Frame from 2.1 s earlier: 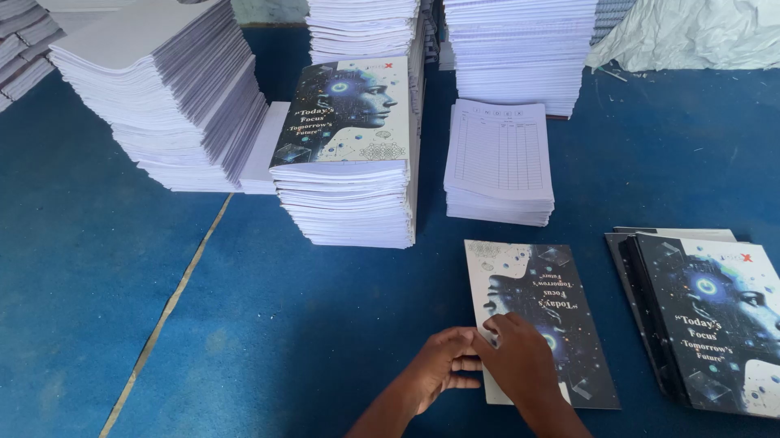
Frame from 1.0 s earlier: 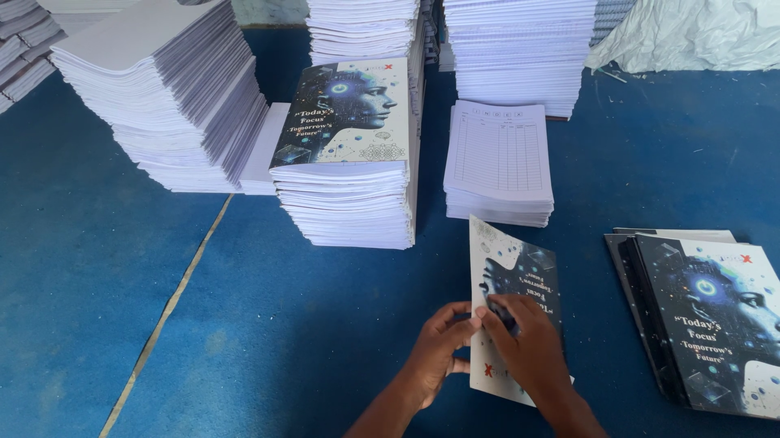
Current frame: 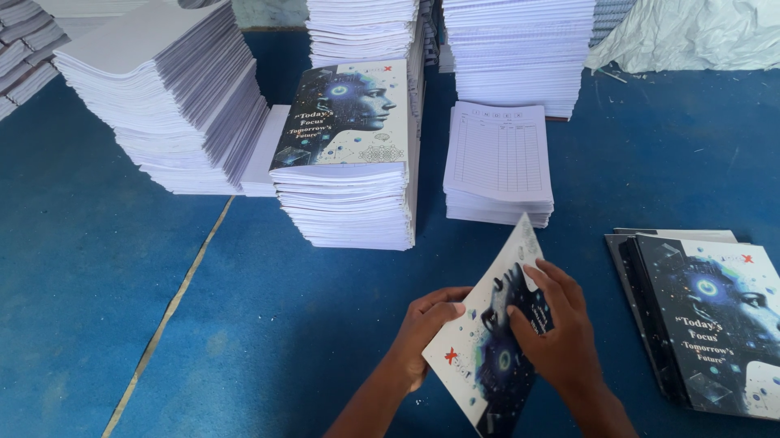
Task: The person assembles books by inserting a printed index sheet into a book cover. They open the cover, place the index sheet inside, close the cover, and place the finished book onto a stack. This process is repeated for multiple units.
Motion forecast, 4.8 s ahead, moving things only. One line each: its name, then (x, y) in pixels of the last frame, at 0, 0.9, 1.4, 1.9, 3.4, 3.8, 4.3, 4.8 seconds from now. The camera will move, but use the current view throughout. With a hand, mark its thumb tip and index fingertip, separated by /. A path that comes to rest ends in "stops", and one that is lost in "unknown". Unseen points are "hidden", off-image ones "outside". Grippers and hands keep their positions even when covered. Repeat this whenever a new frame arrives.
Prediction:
printed book cover with robot face: (494, 331) (494, 336) (489, 321) (495, 292) (527, 310) (529, 323) (535, 326) (543, 325)
left hand: (458, 309)/(476, 298) (465, 320)/(479, 308) (443, 293)/(451, 300) (392, 274)/(414, 285) (455, 344)/(456, 312) (464, 352)/(457, 328) (469, 354)/(473, 342) (474, 356)/(469, 341)
right hand: (512, 311)/(528, 269) (521, 301)/(517, 275) (547, 293)/(545, 283) (577, 284)/(575, 274) (586, 305)/(589, 295) (584, 322)/(594, 308) (578, 332)/(595, 325) (583, 328)/(609, 327)

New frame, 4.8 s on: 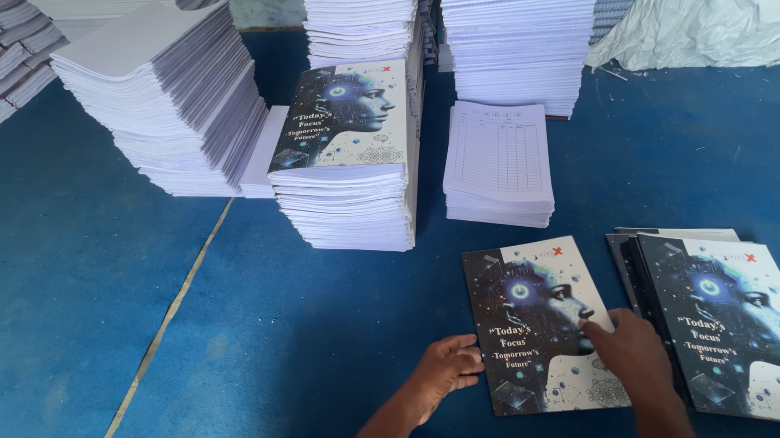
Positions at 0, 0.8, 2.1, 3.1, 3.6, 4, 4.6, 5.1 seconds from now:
printed book cover with robot face: (545, 324) (543, 313) (503, 318) (486, 317) (481, 320) (476, 324) (467, 327) (462, 333)
left hand: (476, 356)/(471, 340) (473, 355)/(469, 341) (434, 277)/(442, 274) (404, 317)/(398, 292) (379, 329)/(359, 279) (371, 340)/(373, 307) (369, 344)/(367, 312) (408, 311)/(403, 305)
right hand: (585, 327)/(611, 325) (577, 300)/(581, 292) (472, 334)/(513, 293) (471, 351)/(519, 294) (481, 352)/(513, 300) (484, 352)/(509, 305) (484, 347)/(504, 308) (480, 351)/(499, 313)

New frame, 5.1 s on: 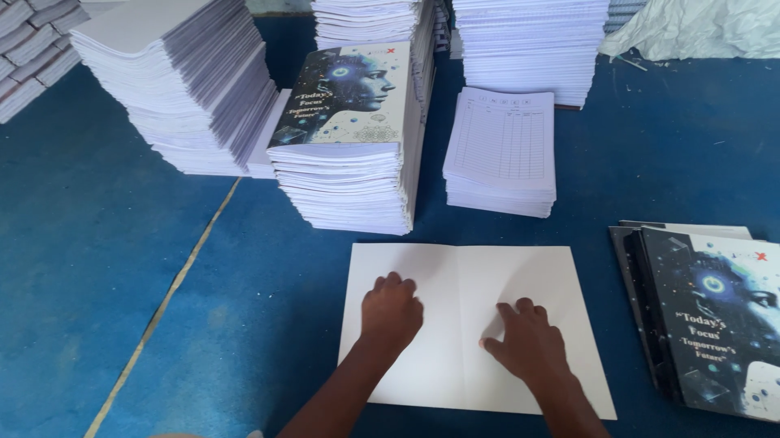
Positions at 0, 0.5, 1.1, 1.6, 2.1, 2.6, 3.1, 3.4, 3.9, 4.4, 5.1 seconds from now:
printed book cover with robot face: (466, 326) (462, 333) (464, 342) (464, 344) (461, 345) (462, 344) (462, 338) (435, 320) stops
bundle of white index pages: (501, 136) (501, 136) (501, 136) (504, 139) (516, 138) (514, 148) (520, 175) (526, 185) (515, 225) (511, 271) (539, 310)
left hand: (413, 301)/(408, 296) (446, 214)/(445, 218) (446, 170)/(438, 170) (455, 166)/(445, 164) (479, 159)/(466, 158) (467, 189)/(462, 180) (475, 222)/(474, 215) (477, 239)/(474, 230) (460, 286)/(456, 276) (458, 325)/(455, 313) (484, 356)/(476, 343)
right hand: (483, 345)/(505, 308) (475, 360)/(502, 321) (476, 374)/(506, 333) (475, 379)/(506, 337) (472, 382)/(504, 340) (473, 373)/(505, 336) (482, 360)/(508, 329) (491, 349)/(512, 323) (529, 305)/(535, 288) (613, 255)/(556, 277) (568, 302)/(568, 302)

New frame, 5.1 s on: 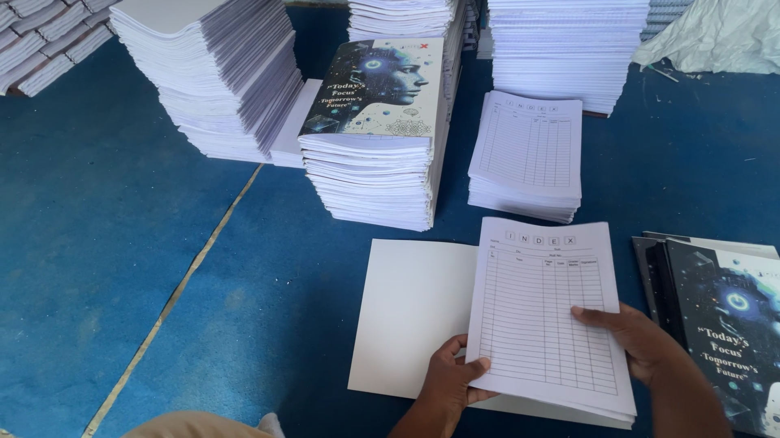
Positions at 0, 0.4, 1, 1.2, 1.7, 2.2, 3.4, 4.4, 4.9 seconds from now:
printed book cover with robot face: (445, 319) (445, 319) (468, 324) (467, 322) (463, 318) (456, 316) (462, 307) (507, 307) (515, 317)
bundle of white index pages: (548, 316) (557, 320) (556, 322) (556, 322) (547, 324) (548, 325) (533, 328) (567, 326) hidden
left hand: (487, 359)/(480, 345) (486, 359)/(476, 344) (393, 316)/(354, 298) (376, 307)/(352, 293) (371, 295)/(368, 285) (409, 298)/(403, 285) (451, 295)/(465, 298) (461, 313)/(462, 297) (455, 332)/(459, 304)
right hand: (575, 311)/(575, 311) (584, 316)/(587, 313) (582, 317)/(586, 315) (580, 316)/(584, 315) (572, 318)/(574, 316) (572, 320)/(575, 317) (554, 325)/(560, 319) (545, 322)/(546, 326) (570, 293)/(556, 310)

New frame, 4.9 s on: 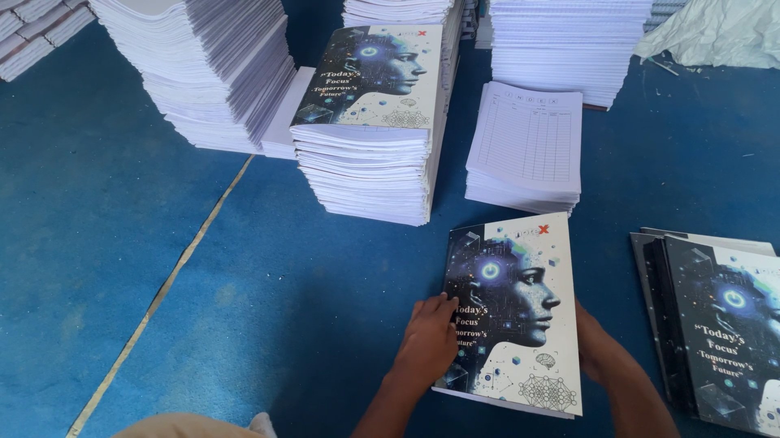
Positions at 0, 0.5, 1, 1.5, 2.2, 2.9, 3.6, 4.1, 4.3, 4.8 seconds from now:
printed book cover with robot face: (509, 311) (512, 320) (510, 322) (508, 323) (518, 322) (510, 312) (506, 260) (515, 241) (514, 224) (535, 209)
left hand: (449, 325)/(453, 298) (448, 326)/(457, 300) (448, 328)/(458, 303) (445, 327)/(434, 297) (470, 324)/(472, 323) (473, 319)/(476, 300) (466, 281)/(473, 269) (467, 262)/(473, 249) (468, 251)/(472, 237) (461, 221)/(486, 234)
right hand: (563, 287)/(549, 303) (585, 279)/(560, 311) (537, 321)/(557, 335) (535, 324)/(556, 335) (540, 326)/(563, 326) (530, 321)/(552, 321) (548, 292)/(534, 300) (566, 310)/(554, 303) (571, 321)/(555, 316) (614, 303)/(596, 292)

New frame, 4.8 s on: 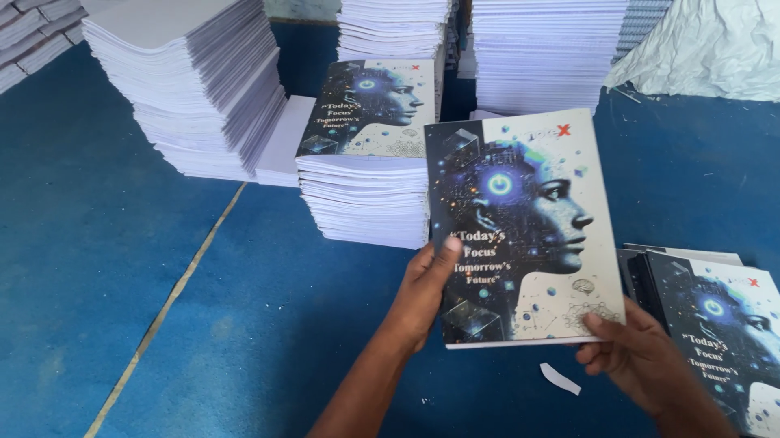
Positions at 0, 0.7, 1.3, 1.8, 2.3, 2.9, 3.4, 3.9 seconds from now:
printed book cover with robot face: (520, 227) (458, 106) (385, 72) (375, 95) (380, 106) (377, 108) (372, 101) (372, 101)
left hand: (449, 242)/(473, 253) (487, 277)/(489, 285) (502, 295)/(504, 305) (508, 300)/(510, 311) (509, 298)/(512, 307) (506, 300)/(509, 310) (500, 302)/(502, 311) (483, 306)/(490, 310)
right hand: (596, 316)/(578, 305) (537, 181)/(527, 181) (451, 126)/(446, 122) (436, 142)/(430, 143) (439, 153)/(443, 154) (432, 167)/(465, 165) (462, 154)/(503, 162) (496, 278)/(529, 275)

